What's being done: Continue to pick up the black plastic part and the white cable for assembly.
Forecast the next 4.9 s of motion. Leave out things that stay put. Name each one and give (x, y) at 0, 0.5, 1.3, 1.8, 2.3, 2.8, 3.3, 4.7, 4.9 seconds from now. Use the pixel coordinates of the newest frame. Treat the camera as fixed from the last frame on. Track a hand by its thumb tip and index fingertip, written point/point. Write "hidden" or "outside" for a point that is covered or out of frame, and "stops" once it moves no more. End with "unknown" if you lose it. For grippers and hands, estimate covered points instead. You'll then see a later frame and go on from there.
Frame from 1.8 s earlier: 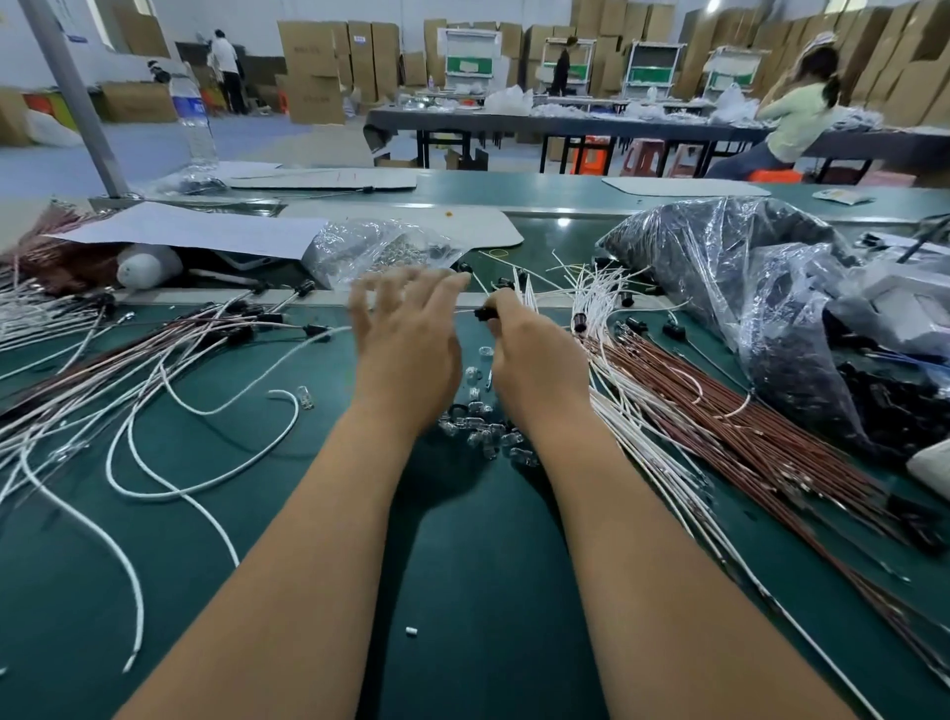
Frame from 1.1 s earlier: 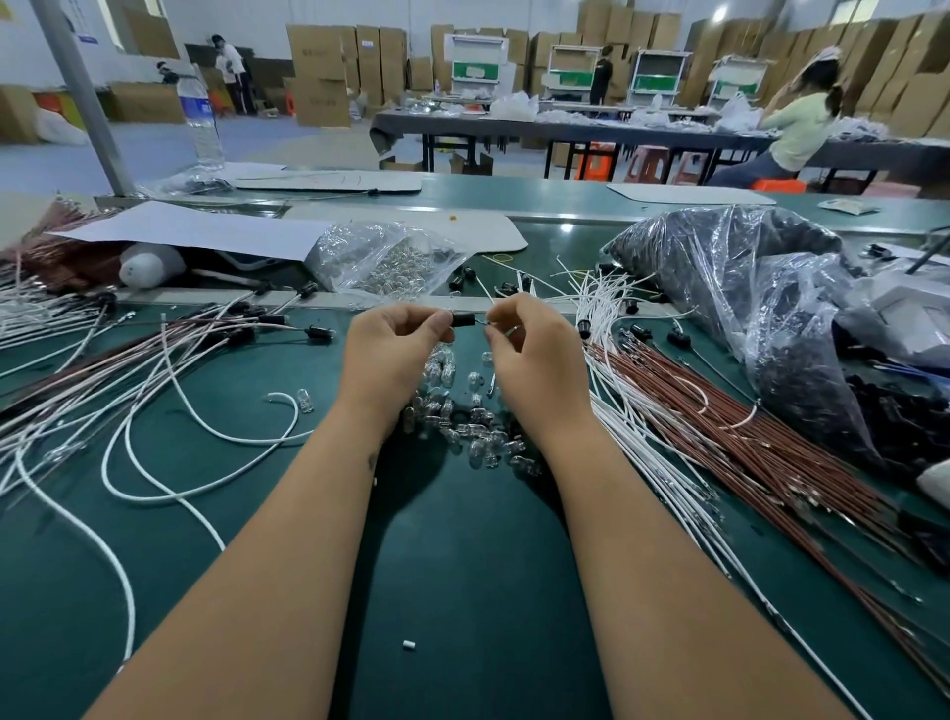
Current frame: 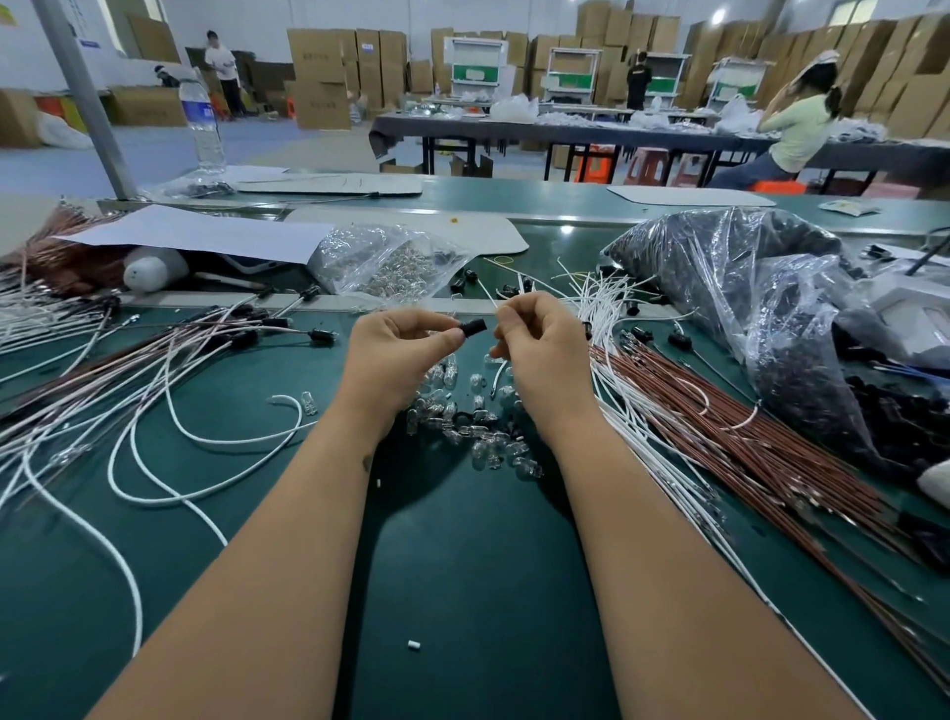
black plastic socket: (472, 327) (479, 319) (491, 338) (488, 337) (454, 323) (452, 325) (461, 333) (498, 325) (470, 330)
white cable: (297, 429) (305, 418) (328, 407) (328, 402) (309, 407) (307, 412) (304, 410) (271, 382) (286, 374)
brown cable: hidden hidden (771, 473) (755, 451) (689, 401) (640, 372) (636, 364) (436, 314) (452, 331)
left hand: (466, 335)/(465, 328) (477, 330)/(478, 322) (470, 333)/(480, 339) (470, 333)/(479, 329) (437, 316)/(443, 324) (436, 321)/(445, 343) (444, 321)/(448, 344) (373, 339)/(372, 295) (452, 340)/(465, 294)
right hand: (500, 307)/(497, 313) (485, 315)/(479, 325) (636, 349)/(651, 344) (664, 344)/(662, 336) (569, 312)/(545, 294) (541, 328)/(513, 316) (549, 329)/(521, 314) (497, 327)/(496, 327) (475, 337)/(470, 328)

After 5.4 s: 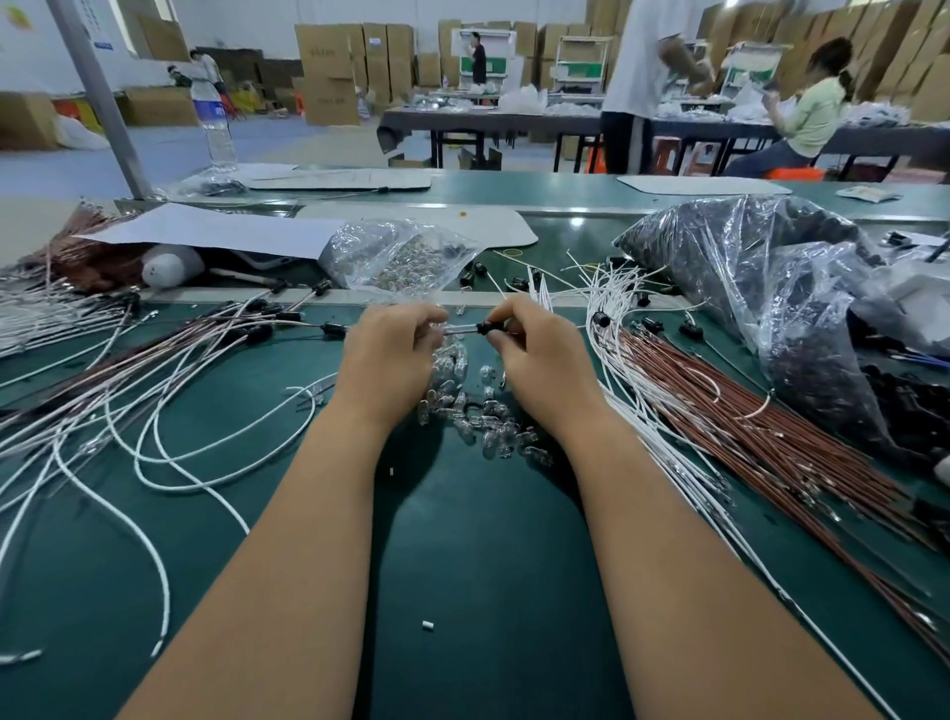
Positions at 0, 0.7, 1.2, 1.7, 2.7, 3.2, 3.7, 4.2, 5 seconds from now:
black plastic socket: (488, 327) (473, 327) (484, 332) (489, 329) (447, 288) (451, 300) (468, 327) (473, 338) (484, 343)
white cable: (315, 383) (327, 390) (323, 413) (325, 413) (315, 420) (315, 418) (310, 426) (308, 430) (313, 439)
brown cable: (438, 328) (386, 364) (393, 364) (395, 366) (378, 366) (360, 375) (358, 382) stops
small clear bulb: hidden hidden hidden hidden (489, 360) (501, 315) (494, 320) (496, 329) (499, 334)
left hand: (434, 329)/(443, 305) (454, 321)/(453, 321) (473, 334)/(470, 338) (470, 331)/(472, 344) (453, 303)/(462, 297) (451, 317)/(463, 319) (459, 331)/(471, 341) (460, 336)/(469, 343) (470, 342)/(470, 355)
right hand: (490, 333)/(487, 326) (506, 317)/(499, 332) (515, 317)/(506, 317) (507, 316)/(505, 317) (480, 342)/(483, 347) (504, 312)/(497, 323) (501, 307)/(495, 315) (501, 312)/(496, 319) (499, 324)/(499, 333)

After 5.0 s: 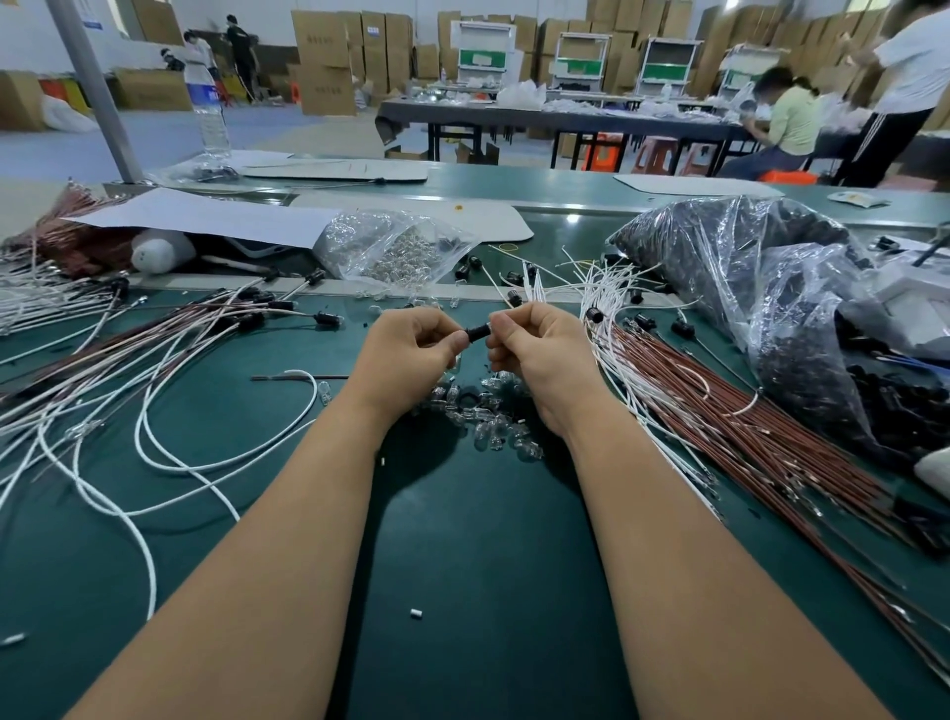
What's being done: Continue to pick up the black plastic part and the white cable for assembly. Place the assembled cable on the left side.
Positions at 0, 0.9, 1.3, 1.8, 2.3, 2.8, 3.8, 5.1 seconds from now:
black plastic socket: (478, 333) (471, 333) (471, 327) (481, 318) (363, 281) (322, 299) stops
white cable: (304, 429) (288, 442) (278, 455) (289, 458) (192, 467) (241, 419) stops
brown cable: (353, 376) (345, 377) (348, 379) (357, 380) (199, 336) (225, 374) stops
small clear bulb: (493, 328) (484, 328) (486, 323) (496, 313) (383, 286) hidden hidden hidden
white cable: hidden hidden hidden hidden hidden (656, 433) (645, 410) (636, 393)
left hand: (464, 336)/(464, 349) (458, 336)/(460, 349) (456, 330)/(465, 341) (468, 323)/(475, 332) (273, 294)/(294, 263) (398, 338)/(418, 294) (462, 306)/(480, 297) (443, 310)/(450, 283)
right hand: (493, 318)/(492, 327) (486, 317)/(484, 330) (489, 314)/(487, 327) (494, 302)/(486, 314) (549, 298)/(542, 283) (579, 350)/(573, 345) (529, 309)/(519, 280) (526, 311)/(514, 287)

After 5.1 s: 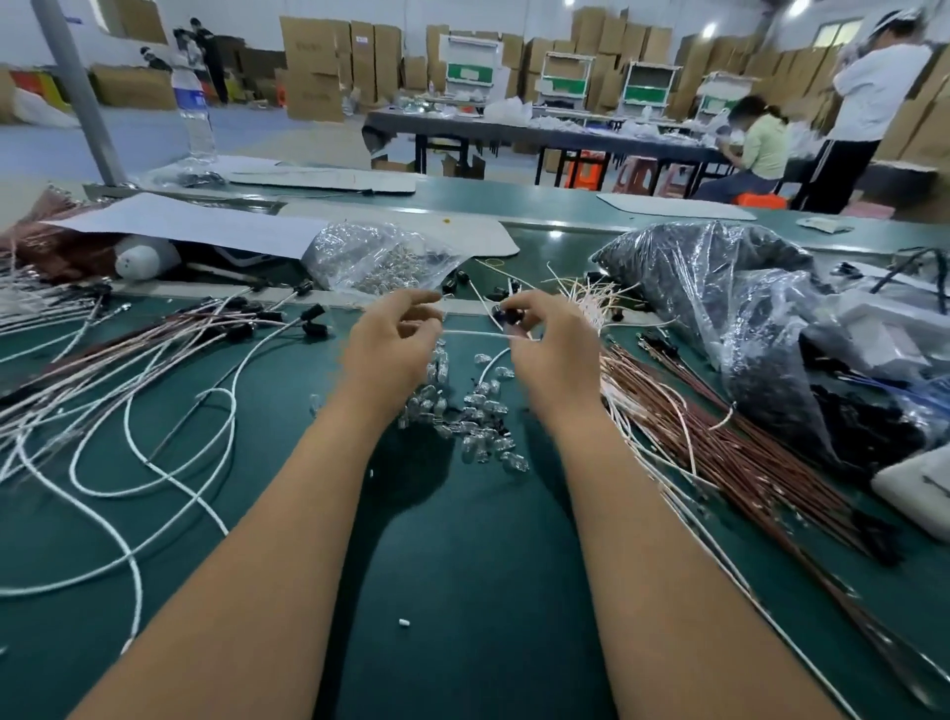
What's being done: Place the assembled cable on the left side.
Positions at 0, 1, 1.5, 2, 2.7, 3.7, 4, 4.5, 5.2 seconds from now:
black plastic socket: (509, 315) (421, 305) (431, 310) (451, 321) (496, 322) (468, 325) (476, 327) (455, 325) (462, 326)
white cable: (616, 408) (602, 390) (599, 382) (584, 381) (426, 308) (317, 376) (298, 379) (291, 405) (291, 407)
left hand: (433, 325)/(440, 298) (409, 315)/(412, 296) (418, 319)/(420, 299) (443, 333)/(434, 293) (347, 284)/(349, 305) (437, 329)/(469, 309) (413, 326)/(434, 313) (437, 327)/(445, 325) (445, 330)/(450, 328)
right hand: (513, 327)/(501, 303) (494, 315)/(479, 302) (488, 320)/(473, 309) (484, 328)/(472, 312) (497, 324)/(495, 317) (483, 336)/(472, 319) (483, 334)/(479, 330) (489, 328)/(484, 324) (496, 311)/(490, 316)

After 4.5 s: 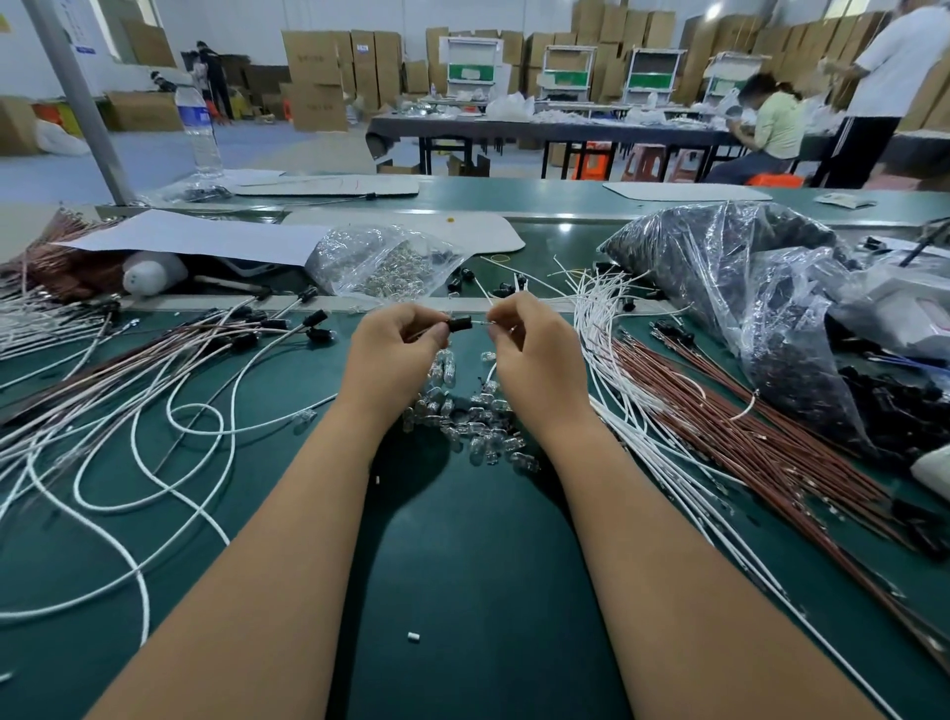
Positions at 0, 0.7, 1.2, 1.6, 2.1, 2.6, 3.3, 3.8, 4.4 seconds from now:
black plastic socket: (460, 324) (466, 324) (455, 319) (468, 326) (470, 327) (491, 329) (472, 324) (467, 323) (449, 317)
white cable: (297, 413) (296, 415) (294, 413) (292, 422) (290, 425) (299, 424) (295, 433) (289, 434) (274, 433)
brown cable: hidden hidden hidden hidden hidden hidden (761, 458) (742, 438) (639, 365)
left hand: (441, 327)/(450, 324) (450, 329)/(454, 327) (438, 323)/(444, 328) (452, 333)/(454, 332) (456, 331)/(459, 335) (471, 335)/(480, 332) (463, 319)/(462, 322) (455, 317)/(453, 320) (434, 314)/(439, 314)
right hand: (494, 324)/(489, 320) (500, 306)/(496, 312) (488, 317)/(482, 309) (492, 316)/(486, 317) (488, 317)/(482, 324) (500, 314)/(495, 317) (647, 342)/(657, 330) (668, 341)/(662, 320) (521, 319)/(506, 310)

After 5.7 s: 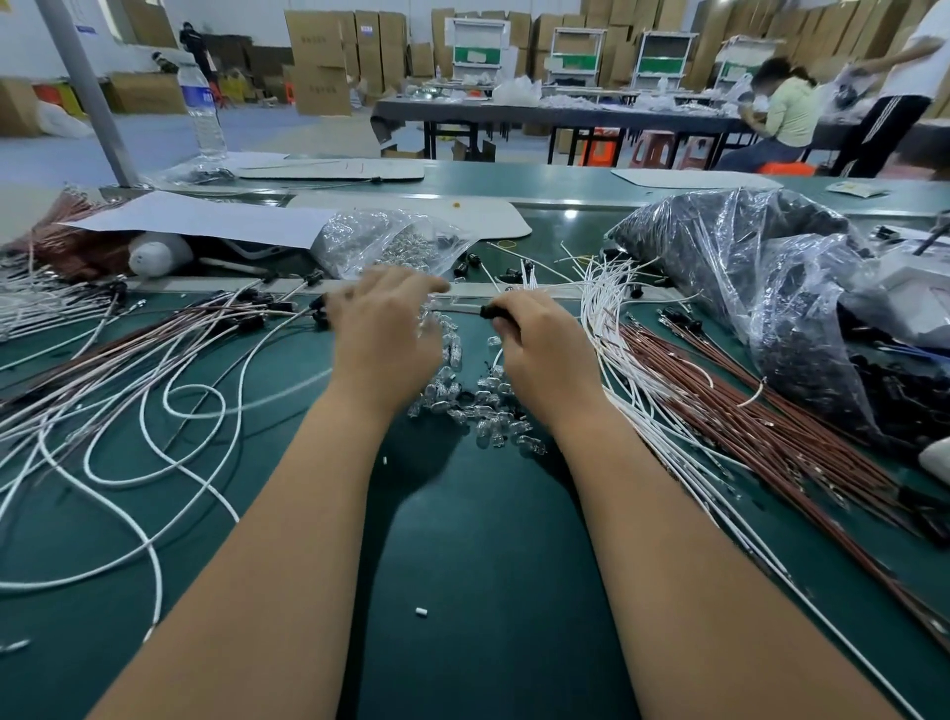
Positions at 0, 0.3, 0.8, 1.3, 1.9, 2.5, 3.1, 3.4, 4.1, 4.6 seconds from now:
black plastic socket: (493, 312) (491, 312) (459, 302) (476, 316) (478, 322) (487, 313) (481, 310) (447, 300) (457, 308) (470, 315)
white cable: (289, 390) (289, 399) (290, 410) (287, 418) (286, 421) (286, 425) (279, 429) stops
brown cable: (438, 307) (430, 315) (392, 329) (386, 349) (377, 365) (376, 376) (355, 385) (340, 391) stops
small clear bulb: hidden hidden hidden hidden hidden hidden hidden hidden (492, 327) (499, 301)
left hand: (427, 314)/(445, 283) (431, 315)/(442, 305) (441, 309)/(445, 300) (460, 324)/(464, 320) (462, 330)/(462, 334) (471, 325)/(474, 331) (465, 325)/(474, 321) (434, 315)/(445, 315) (445, 315)/(452, 321) (452, 322)/(466, 328)
right hand: (498, 314)/(491, 305) (500, 316)/(491, 310) (500, 318)/(489, 308) (504, 314)/(498, 309) (507, 313)/(501, 311) (508, 309)/(499, 308) (481, 316)/(484, 311) (464, 333)/(452, 319) (485, 324)/(480, 318) (512, 301)/(503, 290)

